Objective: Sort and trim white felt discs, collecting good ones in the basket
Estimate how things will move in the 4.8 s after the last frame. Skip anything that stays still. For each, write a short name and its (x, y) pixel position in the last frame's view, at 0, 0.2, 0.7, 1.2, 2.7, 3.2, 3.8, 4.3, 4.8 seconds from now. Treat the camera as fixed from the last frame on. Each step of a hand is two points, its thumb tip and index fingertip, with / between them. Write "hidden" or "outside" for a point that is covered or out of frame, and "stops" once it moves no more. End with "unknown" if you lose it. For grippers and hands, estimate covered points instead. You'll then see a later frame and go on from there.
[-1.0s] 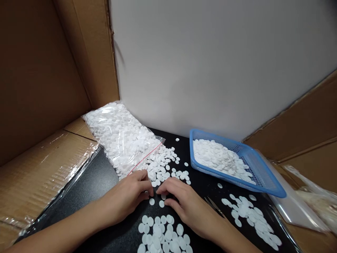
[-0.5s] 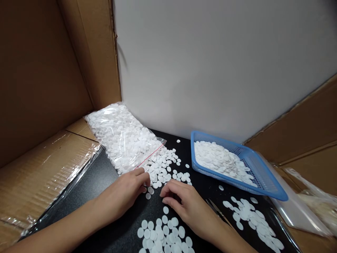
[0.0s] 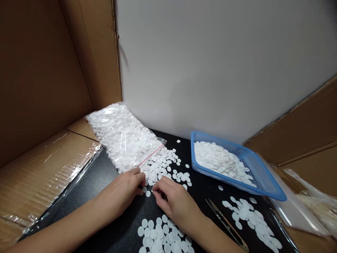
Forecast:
left hand: (138, 189)/(142, 190) (142, 194)/(146, 195) (144, 190)/(151, 194) (152, 198)/(153, 201) (145, 183)/(152, 188) (154, 201)/(157, 205) (150, 184)/(156, 190) (152, 188)/(162, 194) (152, 181)/(161, 182)
right hand: (157, 192)/(153, 196) (166, 199)/(163, 204) (175, 183)/(167, 189) (177, 194)/(156, 195) (171, 183)/(170, 189) (175, 189)/(176, 194) (173, 190)/(172, 193) (182, 187)/(178, 191) (191, 180)/(191, 191)

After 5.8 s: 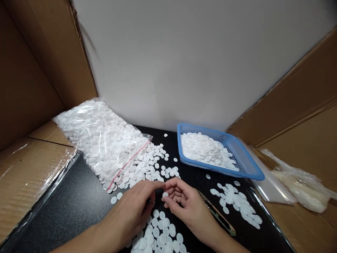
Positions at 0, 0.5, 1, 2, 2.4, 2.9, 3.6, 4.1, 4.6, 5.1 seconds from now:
metal thread snips: (218, 214) (218, 214) (218, 214) (218, 214) (210, 200) (215, 205) (225, 213) (223, 214) (223, 210) (221, 213)
white felt disc: hidden (156, 199) (157, 199) (160, 213) (202, 229) (215, 200) (215, 208) (216, 210) (213, 208) (213, 210)
white felt disc: (165, 195) (162, 200) (162, 200) (165, 216) hidden hidden hidden hidden hidden hidden
left hand: (149, 202)/(166, 189) (158, 192)/(156, 178) (160, 198)/(159, 184) (169, 215)/(159, 221) (223, 235)/(204, 232) (232, 202)/(218, 203) (227, 212)/(218, 211) (227, 212)/(220, 218) (224, 212)/(220, 214) (221, 213)/(219, 220)
right hand: (161, 196)/(162, 191) (162, 204)/(160, 198) (158, 206)/(161, 200) (165, 207)/(169, 206) (212, 205)/(210, 200) (242, 204)/(221, 181) (228, 216)/(210, 192) (228, 215)/(209, 195) (229, 214)/(211, 194) (227, 216)/(209, 197)

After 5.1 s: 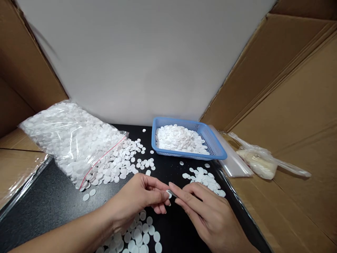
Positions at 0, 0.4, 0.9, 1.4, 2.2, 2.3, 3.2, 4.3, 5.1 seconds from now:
metal thread snips: (174, 195) (175, 196) (177, 193) (188, 189) (181, 181) (181, 181) hidden (192, 193) (192, 193)
left hand: (174, 195)/(174, 201) (174, 195)/(175, 201) (181, 191)/(170, 194) (172, 193)/(176, 198) (129, 235)/(131, 250) (121, 239)/(124, 247) (130, 252)/(142, 240) (107, 202)/(121, 197) (108, 204)/(123, 194)
right hand: (182, 197)/(167, 183) (183, 197)/(169, 186) (183, 196)/(170, 181) (189, 190)/(178, 176) (179, 179)/(176, 171) (177, 181)/(174, 172) (146, 183)/(146, 190) (134, 184)/(132, 186) (153, 217)/(137, 198)

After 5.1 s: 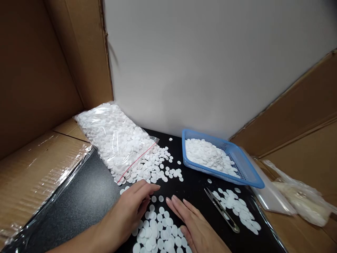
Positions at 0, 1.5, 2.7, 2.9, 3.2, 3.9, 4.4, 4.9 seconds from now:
bunch of white felt discs: (160, 233) (172, 233) (172, 237) (172, 238) (174, 241) (166, 234) stops
left hand: (146, 198)/(160, 192) outside/(200, 247) outside outside/(182, 223) outside/(186, 236) (163, 219)/(162, 233) (155, 197)/(158, 199) (155, 200)/(160, 204)
right hand: (183, 223)/(169, 200) (196, 206)/(190, 182) (197, 213)/(184, 188) (199, 210)/(188, 187) (202, 201)/(193, 182) (173, 201)/(163, 191) (172, 198)/(168, 196) (175, 193)/(170, 194)

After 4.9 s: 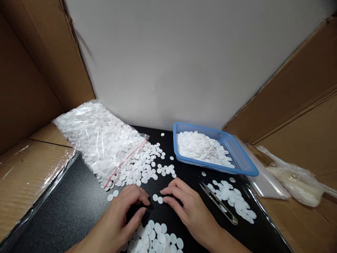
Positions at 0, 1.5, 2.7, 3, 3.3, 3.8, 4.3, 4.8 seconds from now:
white felt disc: (160, 200) (165, 196) (165, 207) (164, 207) (164, 207) (167, 208) (165, 205) hidden
left hand: (143, 205)/(149, 209) (158, 210)/(155, 203) (167, 194)/(163, 219) (167, 196)/(164, 218) (169, 200)/(162, 223) (168, 201)/(161, 224) (165, 198)/(160, 219) (142, 170)/(141, 179)
right hand: (166, 195)/(161, 196) (166, 192)/(170, 194) (166, 201)/(178, 205) (172, 193)/(169, 200) (161, 201)/(169, 221) (155, 211)/(167, 216) (159, 205)/(166, 211) (216, 180)/(222, 190)

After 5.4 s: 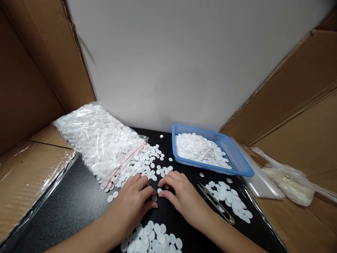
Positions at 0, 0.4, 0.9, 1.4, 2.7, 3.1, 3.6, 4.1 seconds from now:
white felt disc: (160, 191) (157, 200) (158, 201) hidden hidden hidden hidden hidden
bunch of white felt discs: (152, 239) (152, 239) (152, 239) (152, 239) (133, 250) (138, 244) (141, 214) (187, 145)
left hand: (154, 201)/(154, 198) (149, 193)/(149, 201) (144, 176)/(141, 194) (138, 174)/(146, 175) (141, 184)/(150, 188) (140, 187)/(150, 192) (139, 184)/(147, 188) (140, 185)/(149, 189)
right hand: (162, 190)/(160, 191) (157, 198)/(163, 208) (173, 178)/(166, 180) (157, 197)/(156, 203) outside outside/(122, 252) (132, 210)/(136, 217) (183, 129)/(185, 125)

